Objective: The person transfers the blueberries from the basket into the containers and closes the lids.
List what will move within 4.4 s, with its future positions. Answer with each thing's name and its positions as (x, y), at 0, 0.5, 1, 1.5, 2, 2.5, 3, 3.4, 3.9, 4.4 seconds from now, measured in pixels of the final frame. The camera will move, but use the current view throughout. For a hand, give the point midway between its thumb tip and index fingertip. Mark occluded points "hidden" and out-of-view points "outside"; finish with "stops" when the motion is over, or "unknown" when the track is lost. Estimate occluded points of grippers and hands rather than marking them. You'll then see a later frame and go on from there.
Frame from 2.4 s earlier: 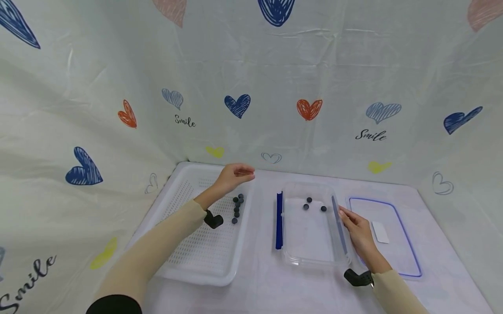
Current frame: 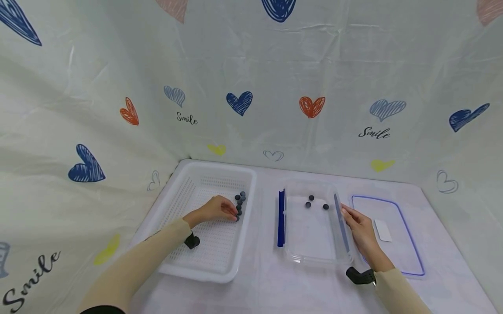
dark blueberry: (237, 218) (237, 219) (238, 220) (236, 219) (236, 210) (237, 197) (242, 190) (250, 186) (263, 182) (272, 183)
left hand: (233, 219) (234, 222) (234, 222) (233, 220) (230, 213) (232, 201) (236, 191) (247, 187) (259, 184) (268, 184)

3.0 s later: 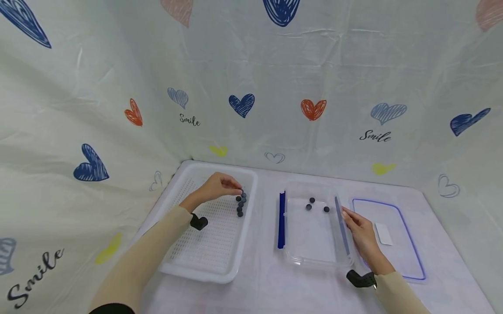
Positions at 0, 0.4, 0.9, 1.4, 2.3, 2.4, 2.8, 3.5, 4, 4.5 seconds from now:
dark blueberry: (243, 191) (252, 187) (264, 184) (273, 184) (286, 190) (288, 190) (292, 192) (297, 196) (299, 196) (301, 196)
left hand: (238, 192) (248, 188) (260, 185) (269, 185) (283, 190) (285, 191) (289, 193) (295, 196) stops

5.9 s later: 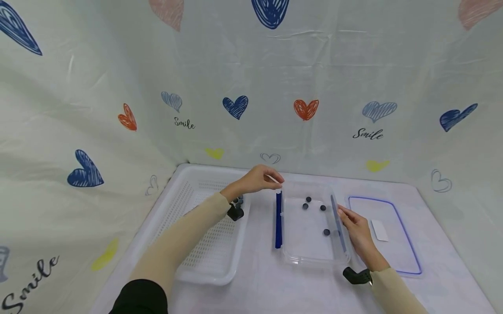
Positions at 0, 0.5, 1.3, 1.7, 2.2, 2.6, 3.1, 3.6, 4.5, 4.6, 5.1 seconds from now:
left hand: (280, 186) (271, 184) (257, 185) (250, 189) (245, 192) (240, 195) (234, 203) (232, 210) (234, 215) stops

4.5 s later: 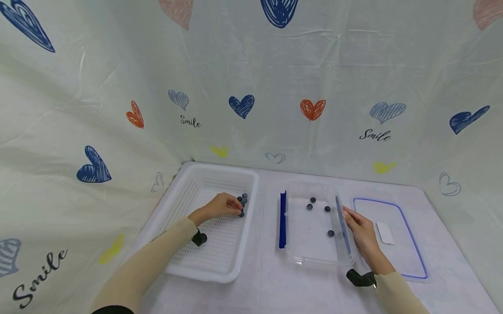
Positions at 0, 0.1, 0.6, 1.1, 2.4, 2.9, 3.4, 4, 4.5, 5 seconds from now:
dark blueberry: (241, 215) (241, 215) (241, 215) (241, 216) (241, 217) (240, 218) (239, 212) (236, 200) (239, 191) (244, 186)
left hand: (238, 214) (238, 214) (238, 216) (236, 218) (237, 220) (236, 220) (234, 214) (232, 202) (235, 194) (240, 187)

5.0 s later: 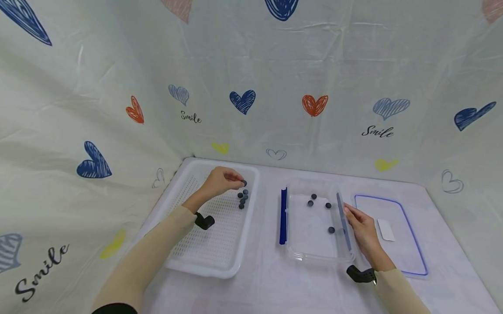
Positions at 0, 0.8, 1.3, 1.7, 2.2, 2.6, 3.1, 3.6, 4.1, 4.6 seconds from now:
dark blueberry: (244, 183) (264, 179) (279, 180) (289, 185) (298, 187) (300, 191) (307, 213) stops
left hand: (240, 184) (260, 180) (275, 180) (285, 186) (295, 188) (297, 191) (296, 192) (291, 186) (284, 181) (274, 177)

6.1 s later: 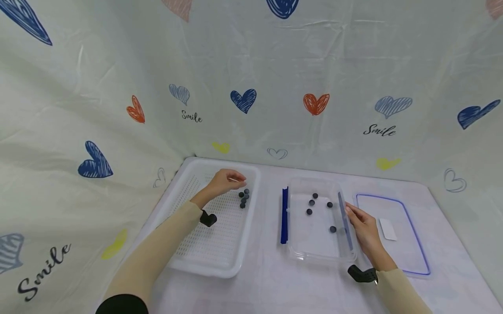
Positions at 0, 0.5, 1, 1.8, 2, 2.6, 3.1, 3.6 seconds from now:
left hand: (242, 183) (238, 192) (237, 199) (240, 204) (241, 205) (242, 207) stops

